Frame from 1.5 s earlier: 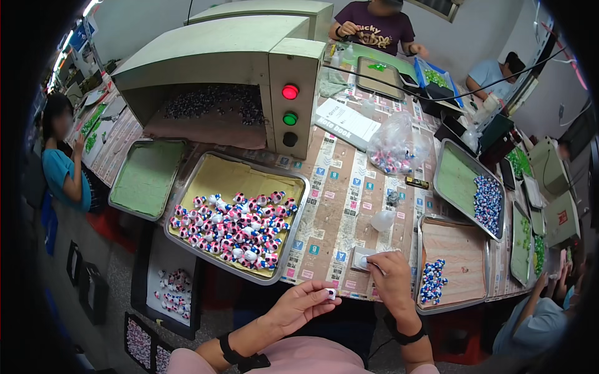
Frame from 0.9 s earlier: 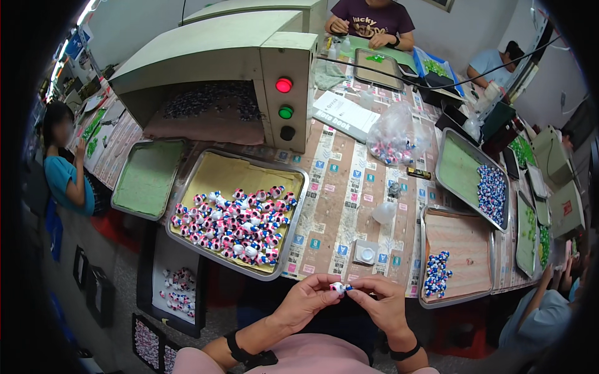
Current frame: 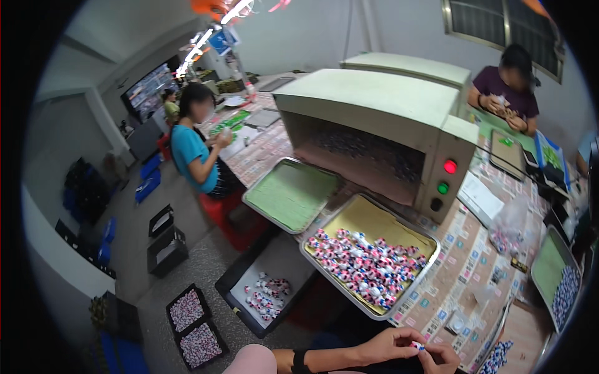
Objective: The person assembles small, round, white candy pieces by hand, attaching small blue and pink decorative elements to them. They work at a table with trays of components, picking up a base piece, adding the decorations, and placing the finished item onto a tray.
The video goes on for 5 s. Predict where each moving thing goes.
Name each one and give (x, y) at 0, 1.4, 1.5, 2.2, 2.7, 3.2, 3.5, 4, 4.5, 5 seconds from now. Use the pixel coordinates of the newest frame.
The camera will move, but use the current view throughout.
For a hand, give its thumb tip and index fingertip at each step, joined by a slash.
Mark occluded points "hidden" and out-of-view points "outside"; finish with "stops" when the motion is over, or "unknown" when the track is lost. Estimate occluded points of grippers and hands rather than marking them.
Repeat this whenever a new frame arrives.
metal tray with yellow liner: (370, 255) (358, 263) (356, 266) (243, 314) (239, 287) (237, 279) (233, 272) (223, 264) (236, 278) (332, 266)
pile of assembled white, pink and blue pieces: (365, 266) (356, 272) (354, 276) (244, 325) (242, 294) (254, 286) (260, 285) stops
left hand: (416, 352)/(424, 342) (330, 283)/(331, 280) (328, 288)/(331, 284) (235, 342)/(238, 336) (236, 310)/(237, 306) (237, 302)/(237, 296) (233, 296)/(232, 289) (222, 297)/(220, 291) (232, 324)/(237, 315) (302, 306)/(310, 295)
right hand: (422, 354)/(425, 348) outside outside outside outside outside outside outside outside outside

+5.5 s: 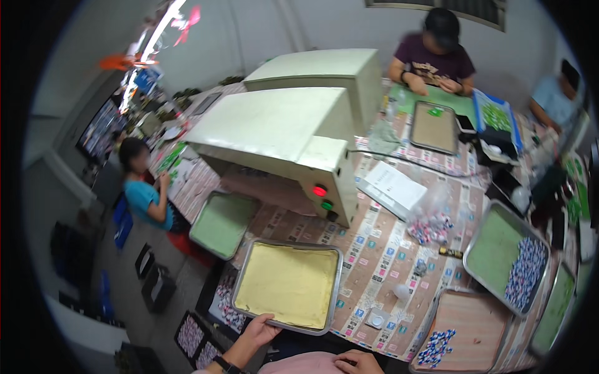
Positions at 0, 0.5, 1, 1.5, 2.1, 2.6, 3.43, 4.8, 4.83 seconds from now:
metal tray with yellow liner: (287, 286) (276, 349) (208, 371) outside outside outside (136, 304) (127, 208) (127, 206)
left hand: (270, 315)/(278, 310) outside/(267, 369) outside outside outside outside (132, 321)/(132, 319) (121, 216)/(123, 217) (121, 216)/(123, 216)
right hand: (340, 364)/(339, 360) outside outside (225, 354)/(230, 352) (254, 328)/(253, 322) (264, 315)/(265, 301) (208, 308)/(213, 306) (143, 179)/(144, 178) (144, 177)/(145, 176)

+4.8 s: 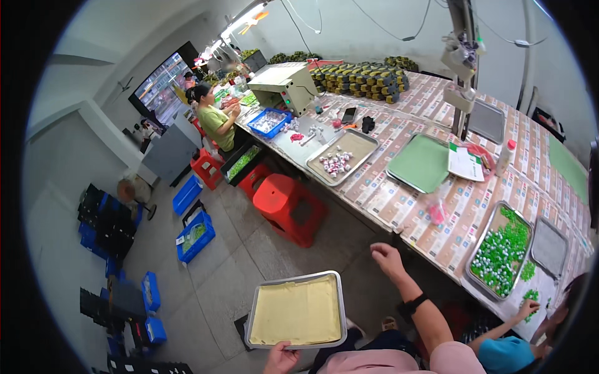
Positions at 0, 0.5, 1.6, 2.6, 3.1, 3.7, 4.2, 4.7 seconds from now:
metal tray with yellow liner: (296, 311) (264, 231) (289, 174) hidden hidden hidden hidden hidden
metal tray with brown liner: (343, 156) (343, 156) (339, 175) (343, 347) outside hidden hidden hidden
left hand: (286, 341)/(290, 339) (253, 254)/(259, 253) (281, 185)/(288, 186) (361, 182)/(369, 182) (380, 275)/(386, 271) outside unknown
right hand: (374, 253)/(372, 248) (358, 191)/(364, 189) (354, 231)/(363, 224) (310, 352)/(321, 354) outside outside unknown

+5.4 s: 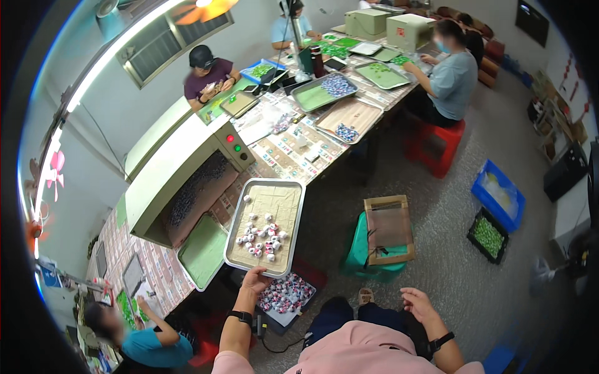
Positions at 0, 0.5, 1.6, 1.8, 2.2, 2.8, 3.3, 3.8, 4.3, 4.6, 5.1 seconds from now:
metal tray with brown liner: (265, 226) (263, 225) (270, 236) (271, 225) (271, 221) (263, 217) (268, 210) (268, 199) stops
wooden frame seat: (388, 229) (388, 229) (398, 220) (396, 217) hidden hidden hidden hidden hidden hidden hidden
small translucent glue bottle: hidden hidden (303, 141) (303, 141) (303, 141) (303, 141) (303, 141) (303, 141) (306, 139) (326, 151) (328, 150)
left hand: (265, 269)/(268, 262) (263, 268)/(267, 260) (274, 273)/(273, 272) (281, 262)/(281, 261) (279, 258)/(279, 257) (269, 251)/(256, 249) (266, 247)/(247, 250) (285, 216)/(267, 209) (283, 214)/(270, 208) (281, 211)/(271, 204) (280, 209)/(271, 207)
right hand: (404, 295)/(402, 292) (403, 248)/(405, 244) (408, 219)/(417, 224) (396, 214)/(404, 218) (390, 201)/(396, 205) (388, 194)/(392, 199) (386, 194)/(391, 199) (323, 146)/(319, 140) (305, 146)/(304, 139) (328, 157)/(324, 148) (328, 156)/(327, 148)

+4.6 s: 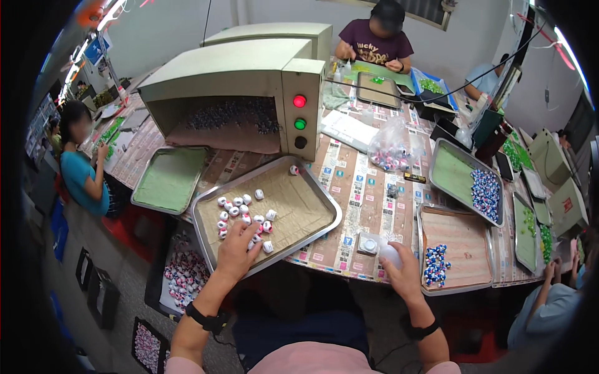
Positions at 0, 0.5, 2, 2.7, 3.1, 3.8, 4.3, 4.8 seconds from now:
small translucent glue bottle: (389, 255) (392, 258) (386, 209) stops
handful of round white pieces: hidden hidden (234, 234) (235, 242) (307, 278) (316, 289) (319, 282) (322, 282)
round white and pink piece: hidden hidden hidden hidden (316, 268) (326, 282) (332, 279) (337, 278)
small blue decorative piece: hidden hidden hidden hidden hidden (375, 245) (373, 246) (349, 275)
left hand: (260, 246)/(258, 227) (260, 242)/(253, 229) (246, 236)/(246, 222) (230, 226)/(243, 219) (310, 271)/(318, 260) (321, 283)/(327, 274) (328, 284)/(334, 275) (333, 285)/(339, 274)
right hand: (383, 261)/(393, 245) (383, 262)/(395, 252) (379, 217)/(388, 206) (444, 270)/(445, 264) (447, 266)/(446, 259) (378, 251)/(377, 244) (376, 249)/(375, 244) (354, 279)/(353, 270)

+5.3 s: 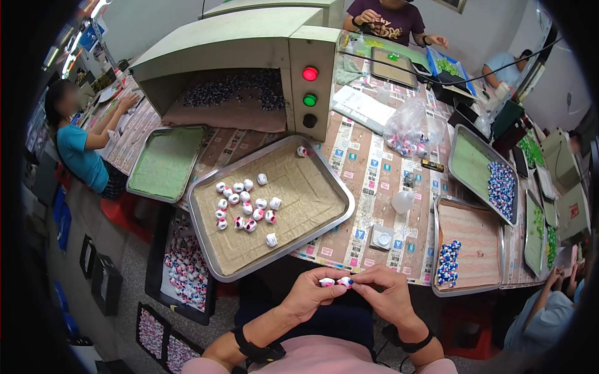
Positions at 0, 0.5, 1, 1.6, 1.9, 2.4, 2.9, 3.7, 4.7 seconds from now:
handful of round white pieces: (326, 282) hidden hidden (318, 285) (333, 289) (326, 295) (330, 278) (333, 280) hidden
round white and pink piece: (343, 281) (312, 223) (313, 216) stops
small blue decorative piece: (351, 281) (320, 222) stops
round white and pink piece: hidden hidden hidden (326, 268) (343, 274) (349, 277) (347, 272) (350, 276) (310, 218)
small blue decorative piece: hidden hidden hidden (433, 258) (405, 254) (386, 238) (377, 252) (359, 276) (318, 221)
left hand: (343, 287)/(347, 275) (315, 230)/(313, 218) (302, 222)/(301, 205) (325, 270)/(336, 260) (341, 277)/(354, 263) (343, 278)/(349, 272) (343, 275)/(352, 264) (348, 279)/(353, 270) (300, 183)/(301, 177)
right hand: (356, 287)/(354, 278) (409, 264)/(408, 255) (455, 264)/(457, 257) (435, 264)/(434, 255) (405, 260)/(406, 249) (389, 243)/(388, 236) (381, 259)/(380, 249) (361, 280)/(361, 268) (461, 258)/(463, 250)

